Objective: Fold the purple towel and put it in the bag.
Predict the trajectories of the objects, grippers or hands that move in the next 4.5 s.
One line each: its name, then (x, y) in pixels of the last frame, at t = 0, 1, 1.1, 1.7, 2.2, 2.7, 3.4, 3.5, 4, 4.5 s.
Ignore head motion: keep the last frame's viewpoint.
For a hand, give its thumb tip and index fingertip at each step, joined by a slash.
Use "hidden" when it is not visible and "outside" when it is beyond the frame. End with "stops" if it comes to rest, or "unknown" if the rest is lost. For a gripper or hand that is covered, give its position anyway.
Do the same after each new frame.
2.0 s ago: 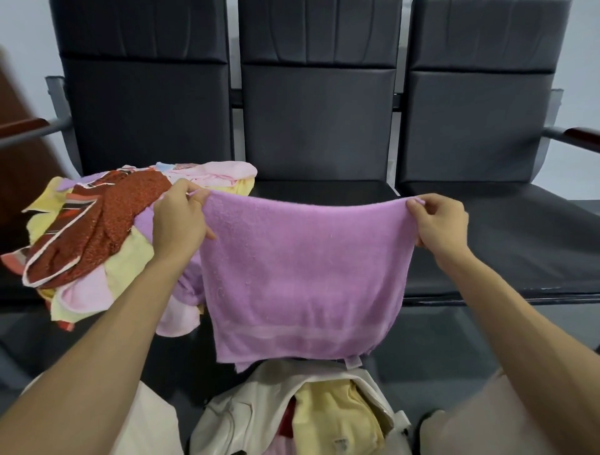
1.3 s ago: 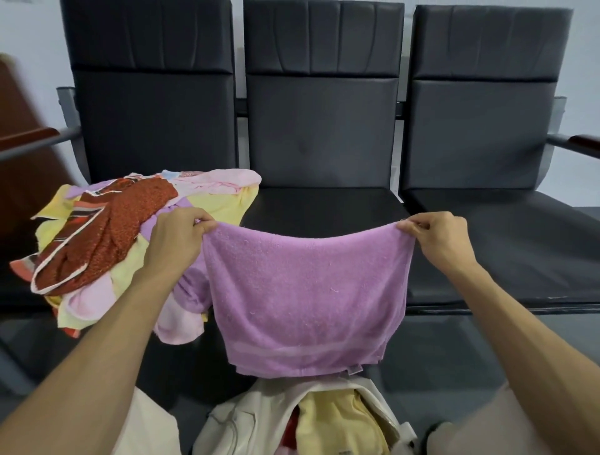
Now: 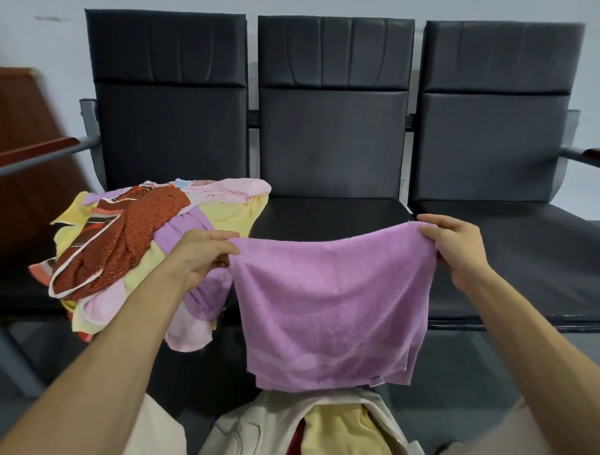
purple towel: (333, 310) (316, 303) (313, 300) (324, 316) (330, 304) (322, 284) (326, 274) stops
left hand: (236, 256)/(238, 240) (213, 205)/(210, 205) (209, 205)/(207, 204) (226, 231)/(235, 235) (265, 273)/(267, 282) (266, 263)/(272, 265) (244, 244)/(256, 245) (240, 250)/(252, 253) (250, 264)/(246, 280) (260, 279)/(244, 277)
right hand: (424, 228)/(419, 215) (422, 218)/(419, 218) (422, 214)/(419, 216) (415, 228)/(408, 236) (387, 275)/(386, 280) (373, 269)/(371, 273) (409, 243)/(407, 250) (412, 251)/(414, 261) (403, 279)/(405, 292) (399, 278)/(406, 281)

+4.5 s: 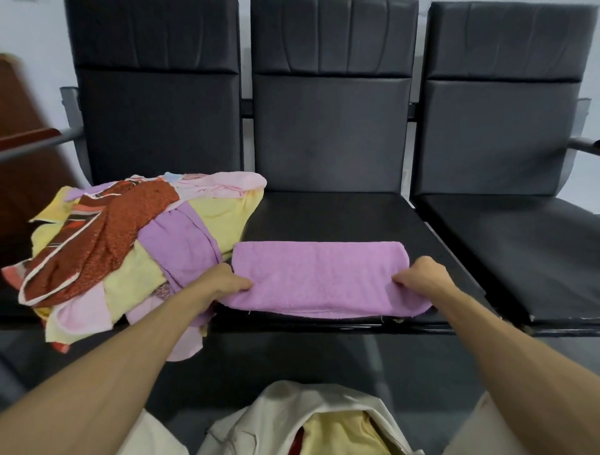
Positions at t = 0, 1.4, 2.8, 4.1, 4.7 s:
purple towel: (323, 279) (349, 277) outside outside outside
white zippered bag: (307, 422) (307, 422) (307, 422) outside outside
left hand: (252, 280)/(235, 278) (392, 270)/(394, 285) outside outside/(272, 447) (264, 419)/(265, 417)
right hand: (402, 278)/(409, 281) (394, 281)/(382, 282) outside/(339, 447) outside (300, 453)/outside

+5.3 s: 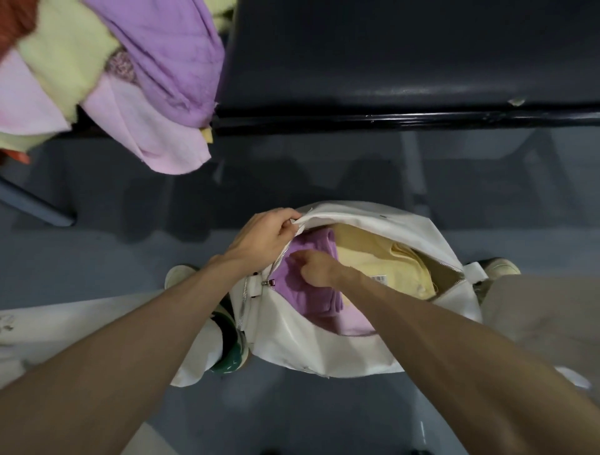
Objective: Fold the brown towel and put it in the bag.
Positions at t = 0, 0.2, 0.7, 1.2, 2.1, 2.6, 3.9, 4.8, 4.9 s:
purple towel: (305, 277) (310, 285) (326, 269) stops
brown patterned towel: (13, 23) (13, 23) (13, 23) (13, 23) outside outside (398, 113) (397, 101) (385, 105)
white zippered bag: (354, 289) (347, 295) (343, 252) stops
left hand: (295, 224)/(303, 221) (299, 232)/(309, 225) (255, 105)/(277, 110) outside outside outside (294, 42)/(260, 54) outside outside
right hand: (300, 265)/(289, 261) (330, 261)/(314, 262) (337, 116)/(317, 123) (137, 13)/(121, 14) outside outside outside outside outside

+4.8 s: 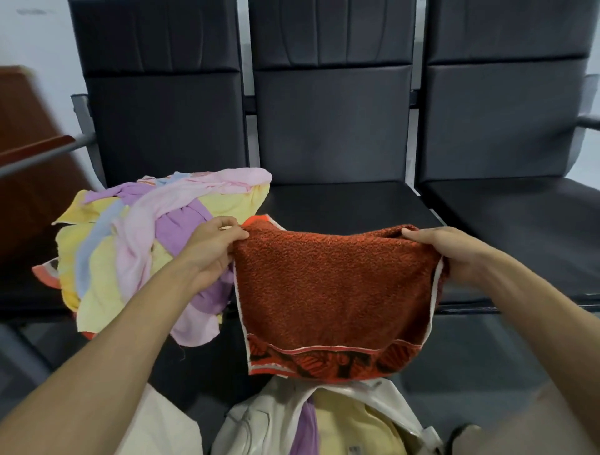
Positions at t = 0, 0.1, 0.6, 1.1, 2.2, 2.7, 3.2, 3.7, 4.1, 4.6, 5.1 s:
brown patterned towel: (336, 300) (329, 302) (314, 297) (326, 279) (325, 298) (329, 289) (325, 281) (326, 283) (323, 286) (315, 288) (317, 285)
left hand: (247, 236)/(244, 228) (241, 236)/(243, 221) (224, 235)/(229, 229) (227, 211)/(222, 200) (244, 214)/(261, 221) (205, 189)/(211, 190) (210, 197)/(212, 193) (219, 202)/(219, 197) (229, 220)/(229, 206) (221, 217)/(221, 204) (216, 210)/(210, 206)
right hand: (398, 236)/(394, 246) (396, 242)/(389, 245) (409, 231)/(405, 243) (419, 203)/(417, 194) (396, 220)/(397, 221) (429, 185)/(424, 182) (431, 186)/(431, 181) (429, 201)/(425, 199) (426, 209)/(425, 201) (414, 236)/(422, 225) (426, 207)/(424, 199)

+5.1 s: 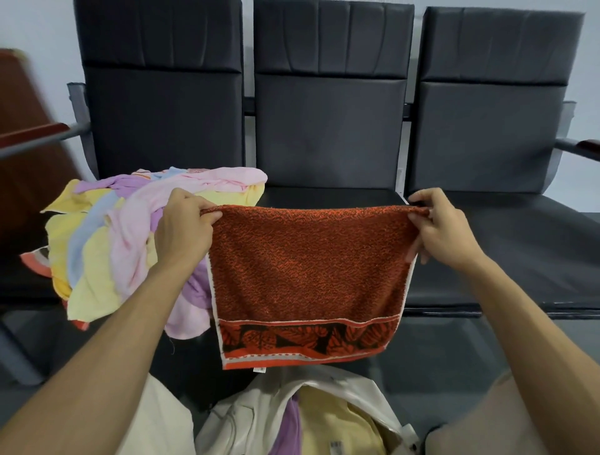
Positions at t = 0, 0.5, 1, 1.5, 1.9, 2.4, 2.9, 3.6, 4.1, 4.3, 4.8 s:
brown patterned towel: (309, 283) (325, 267) (326, 284) (316, 265) (324, 277) (314, 258) (313, 253) (315, 256) (315, 268) (297, 270) (322, 274)
left hand: (216, 207)/(210, 202) (238, 210)/(237, 209) (265, 274)/(264, 274) (263, 238)/(256, 239) (264, 254)/(259, 263) (257, 273)/(250, 266) (246, 253)/(236, 250) (246, 259)/(226, 257) (242, 236)/(238, 235) (240, 216)/(238, 216) (338, 254)/(338, 231)
right hand: (414, 214)/(412, 206) (397, 208)/(387, 208) (375, 263)/(374, 274) (370, 247)/(370, 256) (393, 252)/(381, 257) (375, 258)/(362, 259) (392, 244)/(380, 244) (377, 246)/(386, 249) (367, 251)/(365, 261) (352, 261)/(350, 267) (361, 232)/(345, 258)

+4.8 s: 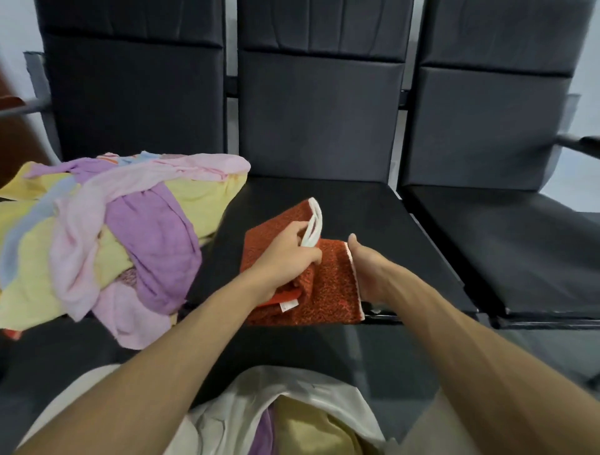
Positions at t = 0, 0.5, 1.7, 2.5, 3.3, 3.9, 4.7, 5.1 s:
brown patterned towel: (305, 277) (309, 277) outside outside outside outside outside outside
white zippered bag: (286, 415) (286, 415) (286, 415) outside outside outside outside outside
left hand: (322, 256)/(323, 229) (320, 260)/(328, 252) outside outside outside outside outside/(221, 449) outside/(200, 432)
right hand: (350, 231)/(332, 259) (341, 230)/(323, 263) outside outside outside outside outside outside

